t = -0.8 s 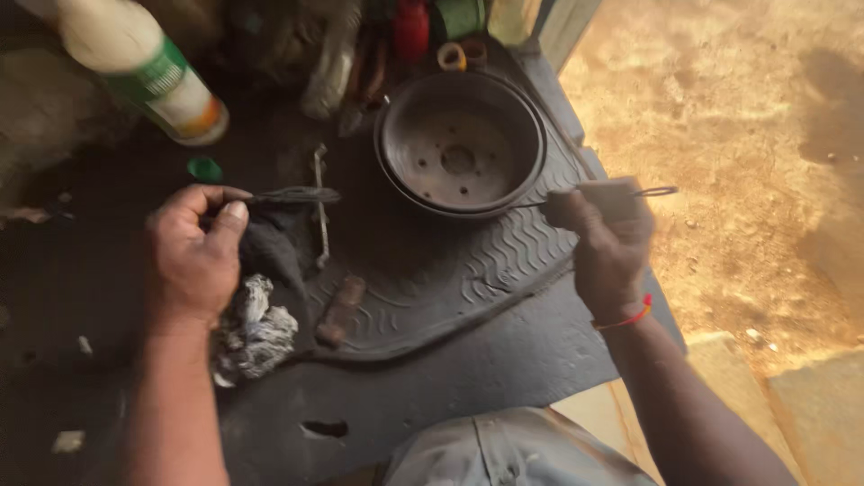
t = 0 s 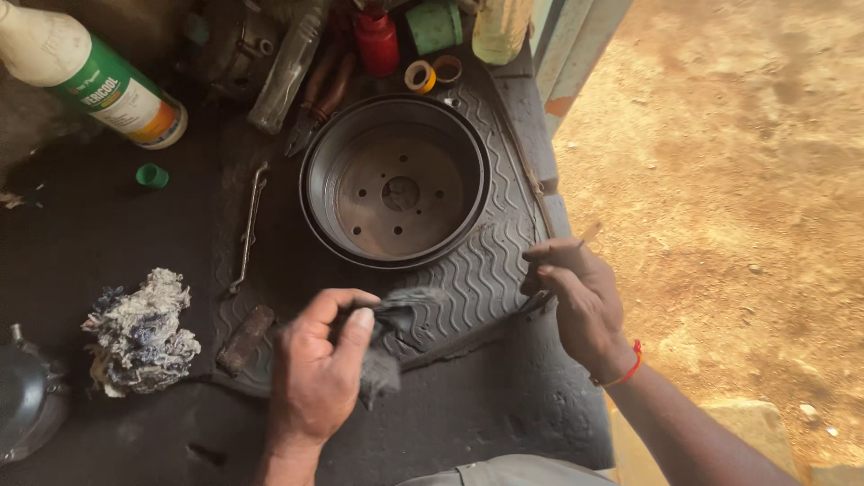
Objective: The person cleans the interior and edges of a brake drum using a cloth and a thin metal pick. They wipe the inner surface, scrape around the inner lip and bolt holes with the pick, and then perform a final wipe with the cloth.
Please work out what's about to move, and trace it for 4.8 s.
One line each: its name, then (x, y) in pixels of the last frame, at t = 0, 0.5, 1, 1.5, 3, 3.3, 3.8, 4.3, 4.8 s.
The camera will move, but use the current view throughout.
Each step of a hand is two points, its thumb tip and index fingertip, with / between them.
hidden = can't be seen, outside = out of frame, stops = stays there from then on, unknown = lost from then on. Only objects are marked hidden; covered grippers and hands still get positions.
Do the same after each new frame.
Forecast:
round metal brake drum: (394, 182) (385, 191) (400, 206) (399, 198) stops
dark grey-blue cloth: (383, 337) (335, 330) (292, 272) (340, 357) (428, 287) (429, 292) (421, 301) stops
thin metal pick with looped end: (575, 248) (477, 132) (452, 203) (416, 305) (614, 229) (585, 177) (594, 130) (554, 134) (560, 119)
left hand: (366, 315)/(372, 307) (327, 235)/(313, 255) (333, 173)/(307, 153) (306, 316)/(317, 275) (506, 174)/(490, 169) (504, 179)/(492, 180) (501, 181)/(493, 194) (506, 181)/(495, 189) (508, 186)/(499, 185)
right hand: (545, 264)/(531, 252) (466, 152)/(485, 160) (479, 273)/(481, 272) (419, 335)/(396, 293) (596, 249)/(584, 224) (570, 186)/(562, 170) (605, 118)/(589, 115) (548, 128)/(543, 127) (551, 114)/(551, 102)

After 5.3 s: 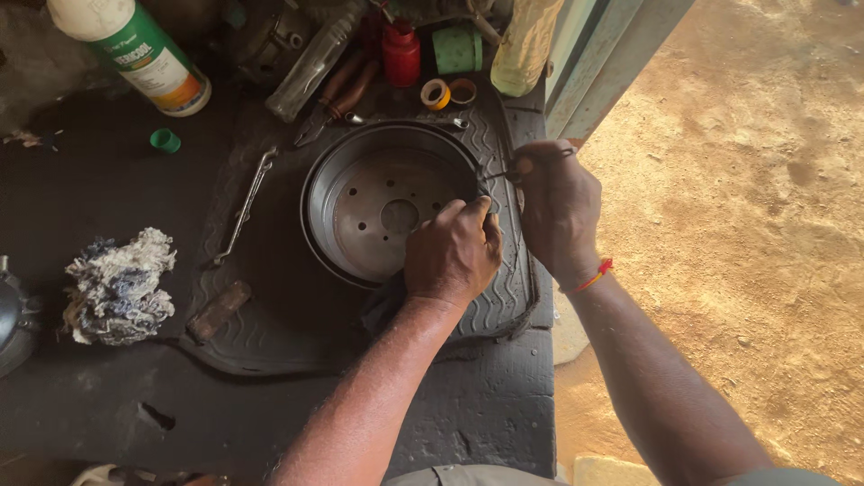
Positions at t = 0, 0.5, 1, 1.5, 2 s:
thin metal pick with looped end: (528, 165) (520, 162) (504, 170) (528, 159) (519, 160)
right hand: (524, 159)/(523, 155) (517, 156)/(515, 152) (504, 162)/(507, 161) (524, 151)/(522, 148) (517, 151)/(516, 147)

